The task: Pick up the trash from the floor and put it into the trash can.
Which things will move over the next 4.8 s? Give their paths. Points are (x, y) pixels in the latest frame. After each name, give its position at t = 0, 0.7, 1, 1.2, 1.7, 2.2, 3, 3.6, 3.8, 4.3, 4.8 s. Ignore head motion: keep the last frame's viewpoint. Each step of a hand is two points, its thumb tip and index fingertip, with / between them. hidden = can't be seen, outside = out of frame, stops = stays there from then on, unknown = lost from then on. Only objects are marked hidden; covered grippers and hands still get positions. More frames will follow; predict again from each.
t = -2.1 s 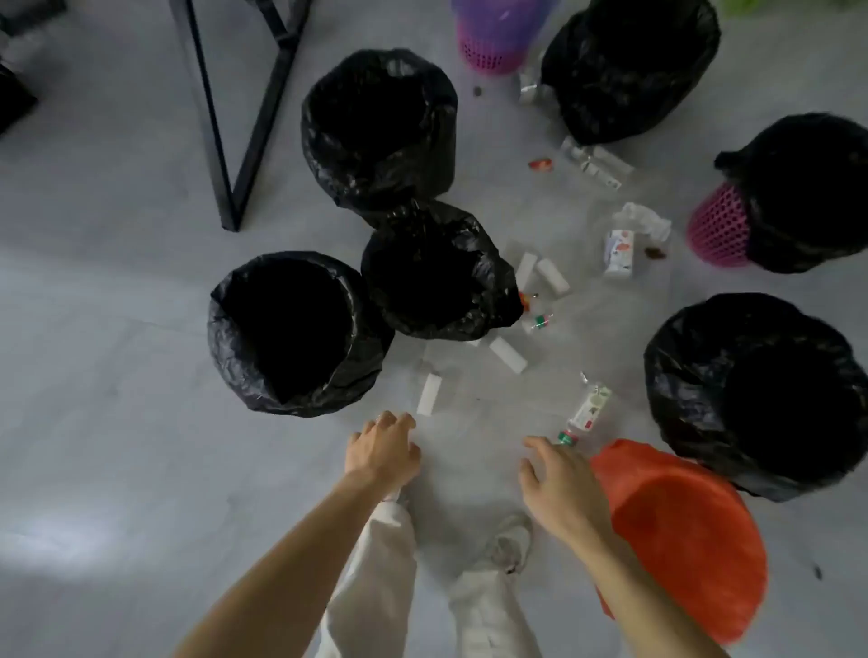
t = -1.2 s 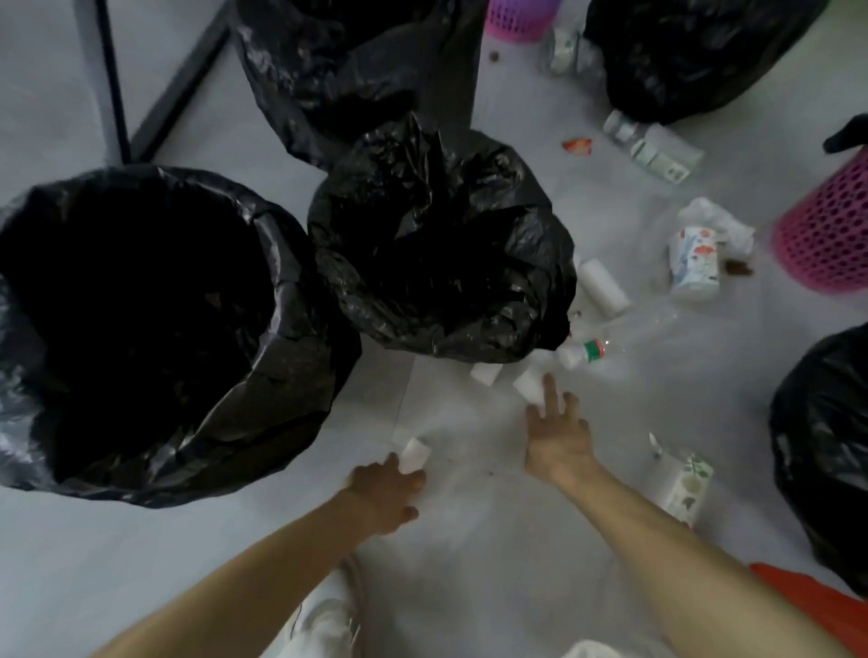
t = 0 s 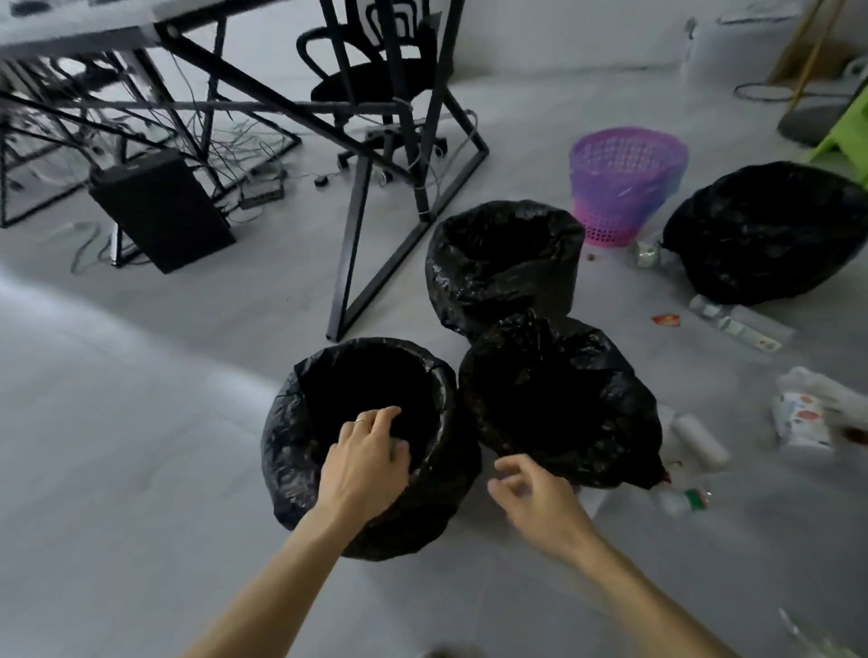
white foam block: (593, 501) (593, 501) (605, 510) (613, 517) (625, 569) (498, 537) (360, 461) hidden hidden hidden hidden
clear bottle with green-banded neck: (827, 649) (827, 649) (804, 643) (799, 639) (759, 656) (661, 554) (401, 457) hidden hidden hidden hidden
clear bottle with green-banded neck: (726, 493) (726, 493) (726, 493) (726, 493) (726, 493) (726, 493) (726, 493) (726, 493) (726, 493) (726, 493) (691, 503)
small silver wrapper: (789, 623) (789, 623) (789, 623) (789, 623) (789, 623) (789, 623) (789, 623) (789, 623) (789, 623) (789, 623) (789, 563)
left hand: (403, 436)/(397, 402) (688, 567)/(687, 535) (620, 535)/(618, 494) (618, 571)/(615, 538) (616, 587)/(603, 566) (511, 506)/(499, 510) (383, 511)/(373, 475) (672, 527)/(671, 512) (710, 549)/(715, 528) (706, 512)/(725, 478) (654, 549)/(678, 542)
right hand: (489, 481)/(491, 470) outside/(861, 657) (742, 654)/(810, 610) outside/(803, 604) (724, 646)/(735, 578) (656, 556)/(650, 528) (488, 463)/(481, 455) (690, 589)/(683, 582) (739, 605)/(741, 594) (753, 580)/(754, 555) (752, 606)/(735, 614)

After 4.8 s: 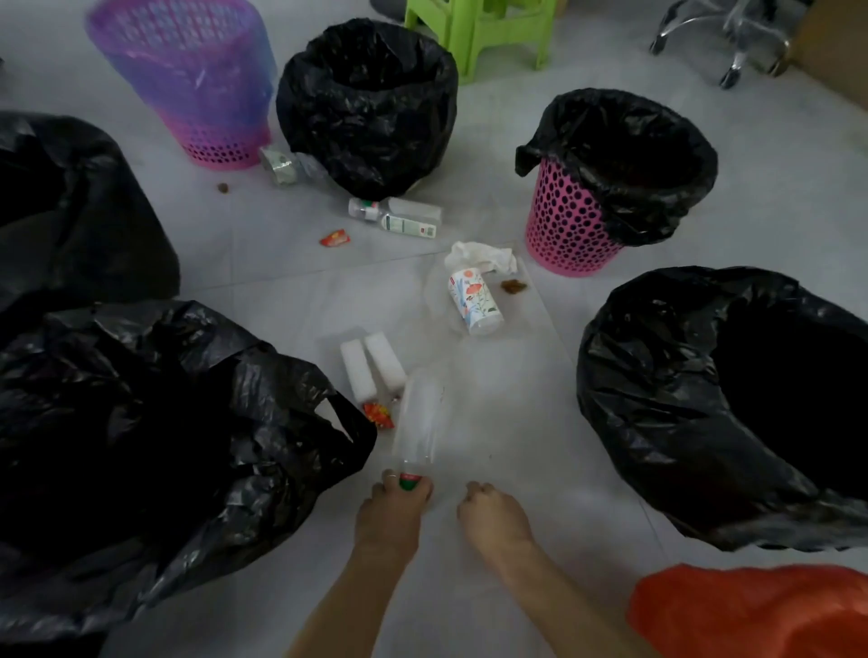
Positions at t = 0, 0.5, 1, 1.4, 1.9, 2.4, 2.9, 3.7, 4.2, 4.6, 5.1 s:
clear bottle with green-banded neck: (418, 431) (412, 438) outside outside hidden hidden hidden hidden hidden hidden hidden
small silver wrapper: (467, 454) (463, 424) outside hidden hidden hidden hidden hidden hidden hidden hidden
red and yellow candy wrapper: (378, 414) (378, 414) (378, 414) (378, 414) (378, 414) (378, 414) (384, 409) (427, 435) (468, 472) (372, 366) outside
small clear wrapper: (396, 403) (396, 403) (396, 403) (396, 403) (396, 403) (396, 403) (321, 394) (342, 450) (339, 427) (333, 393) outside
left hand: (397, 519)/(417, 490) (378, 474)/(405, 469) outside outside outside (382, 398)/(383, 372) (350, 426)/(331, 398) (373, 516)/(371, 487) (393, 496)/(407, 481) (302, 404)/(316, 401) outside
right hand: (490, 511)/(483, 524) (461, 430)/(449, 425) outside outside outside (452, 441)/(442, 409) (402, 476)/(380, 426) (446, 463)/(426, 438) (469, 478)/(464, 477) (367, 386)/(365, 384) outside

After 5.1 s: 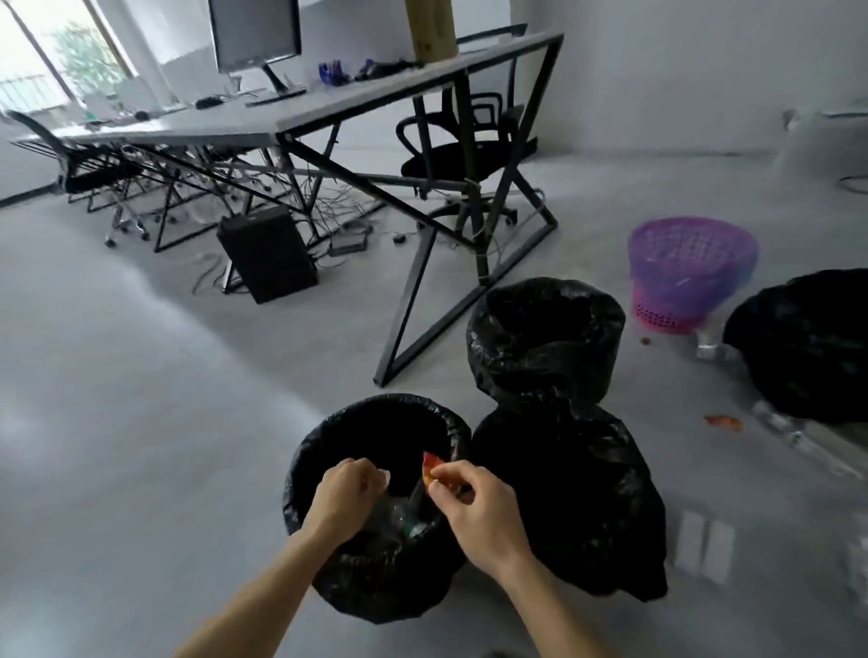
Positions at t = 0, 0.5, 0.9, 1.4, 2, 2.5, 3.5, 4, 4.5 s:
white foam block: (689, 541) (689, 541) (689, 541) (689, 541) (701, 544) (703, 531) (562, 432) (366, 503) hidden
white foam block: (719, 551) (719, 551) (719, 551) (719, 551) (736, 602) (739, 602) (659, 475) (420, 458) hidden
left hand: (386, 481)/(385, 488) (418, 482)/(430, 478) (730, 533)/(747, 504) (700, 567)/(707, 538) (690, 587)/(687, 569) (716, 577)/(711, 559) (552, 461)/(554, 434) (374, 510)/(352, 470) (516, 470)/(522, 432)
right hand: (432, 483)/(430, 479) (494, 516)/(487, 495) (794, 627)/(788, 599) (747, 607)/(748, 576) (709, 623)/(750, 634) (759, 635)/(771, 574) (659, 468)/(665, 482) (442, 452)/(448, 448) (586, 514)/(588, 494)

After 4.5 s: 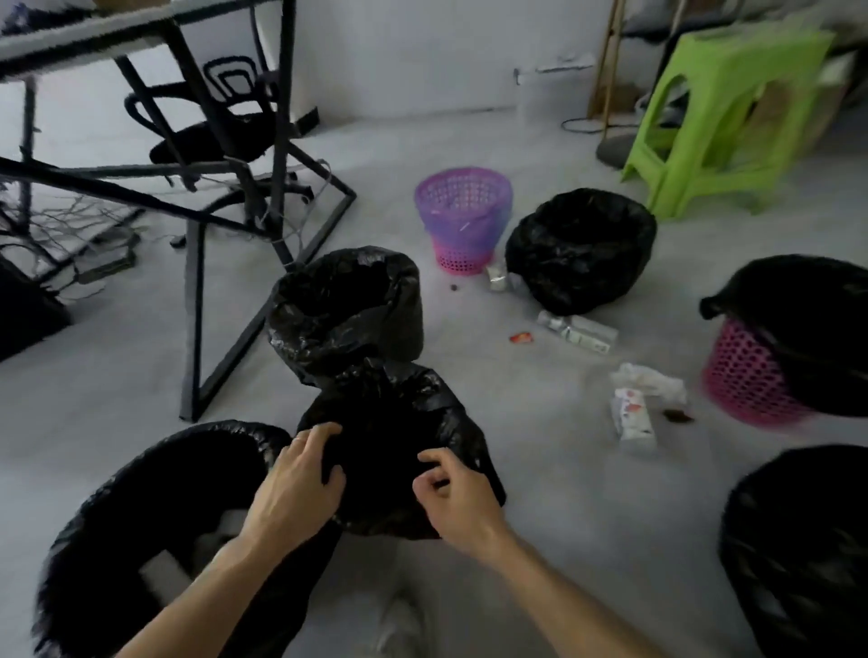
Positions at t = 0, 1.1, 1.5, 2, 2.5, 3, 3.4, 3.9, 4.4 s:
bottle with white fruit-print label: (632, 415) (632, 415) (632, 415) (579, 423) (509, 356) (311, 330) (156, 455) (197, 528) (197, 528)
brown scrap: (677, 417) (677, 417) (677, 417) (653, 445) (560, 370) (378, 292) (234, 397) hidden hidden
left hand: (341, 462)/(340, 420) (607, 386)/(612, 362) (660, 418)/(661, 389) (584, 432)/(580, 415) (516, 353)/(500, 325) (308, 332)/(283, 295) (145, 448)/(108, 414) (160, 450)/(145, 437) (433, 324)/(434, 304)
right hand: (417, 476)/(418, 455) (704, 424)/(716, 408) (696, 427)/(685, 398) (649, 442)/(651, 451) (566, 364)/(551, 368) (384, 283)/(367, 288) (234, 382)/(229, 398) (246, 419)/(240, 425) (472, 343)/(463, 341)

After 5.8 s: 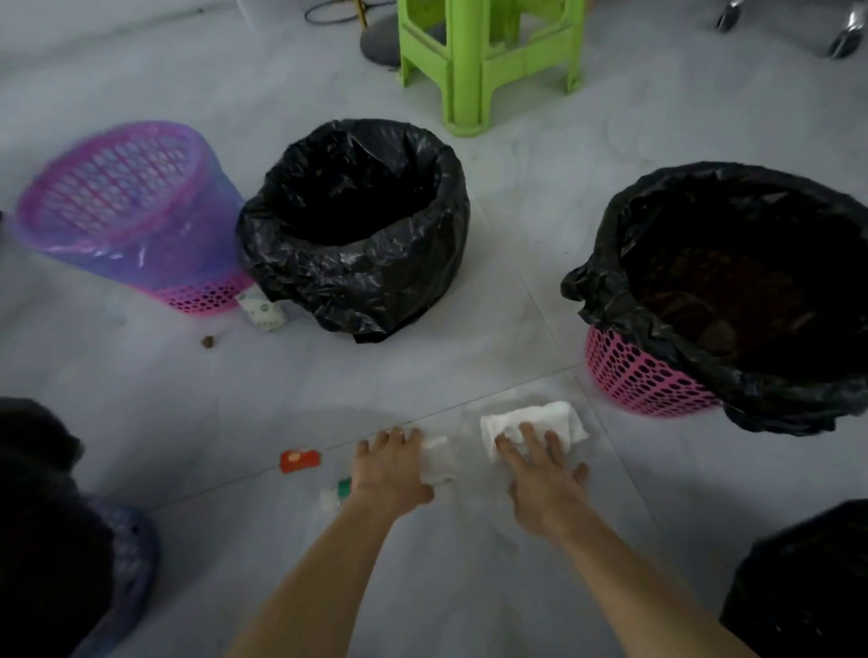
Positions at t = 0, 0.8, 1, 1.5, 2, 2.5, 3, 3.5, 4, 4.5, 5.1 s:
clear bottle with green-banded neck: (393, 475) outside outside outside stops
crumpled white tissue: (533, 427) outside hidden hidden hidden hidden hidden hidden hidden hidden hidden
orange sachet wrapper: (300, 460) (300, 460) (300, 460) (300, 460) (300, 460) (300, 460) (300, 460) (298, 467) (198, 478) outside hidden
printed tape roll: (262, 308) (262, 308) (262, 308) (262, 308) (262, 308) (262, 308) (262, 308) (262, 308) (274, 361) (152, 419) hidden
right hand: (518, 486)/(502, 435) outside unknown

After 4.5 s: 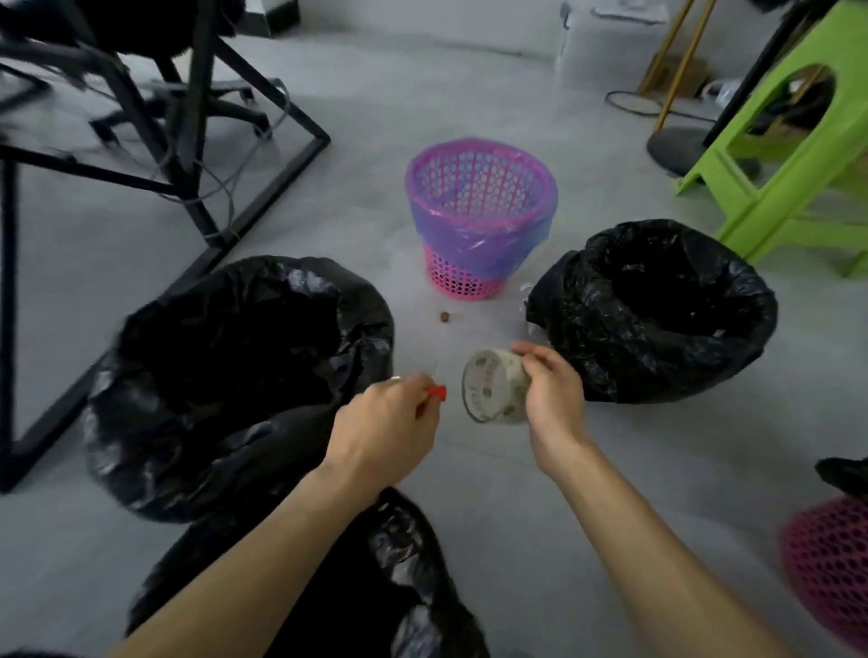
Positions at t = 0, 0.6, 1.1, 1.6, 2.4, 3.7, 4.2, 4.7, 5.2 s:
orange sachet wrapper: (435, 392) outside outside stops
printed tape roll: (495, 387) outside outside stops
water bottle with blue-green label: (530, 312) (530, 312) (530, 312) (530, 312) (509, 323) (513, 381) (498, 465) hidden hidden
small brown fruit pit: (443, 316) (443, 316) (443, 316) (443, 316) (443, 316) (438, 389) (332, 423) hidden hidden
left hand: (441, 392)/(430, 395) outside outside (453, 377)/(467, 341) (456, 368)/(449, 344) (444, 409)/(449, 396) (332, 443)/(351, 412) unknown
right hand: (527, 360)/(512, 347) outside outside (489, 397)/(499, 377) (493, 360)/(508, 334) (502, 418)/(519, 373) (487, 490)/(530, 445) unknown

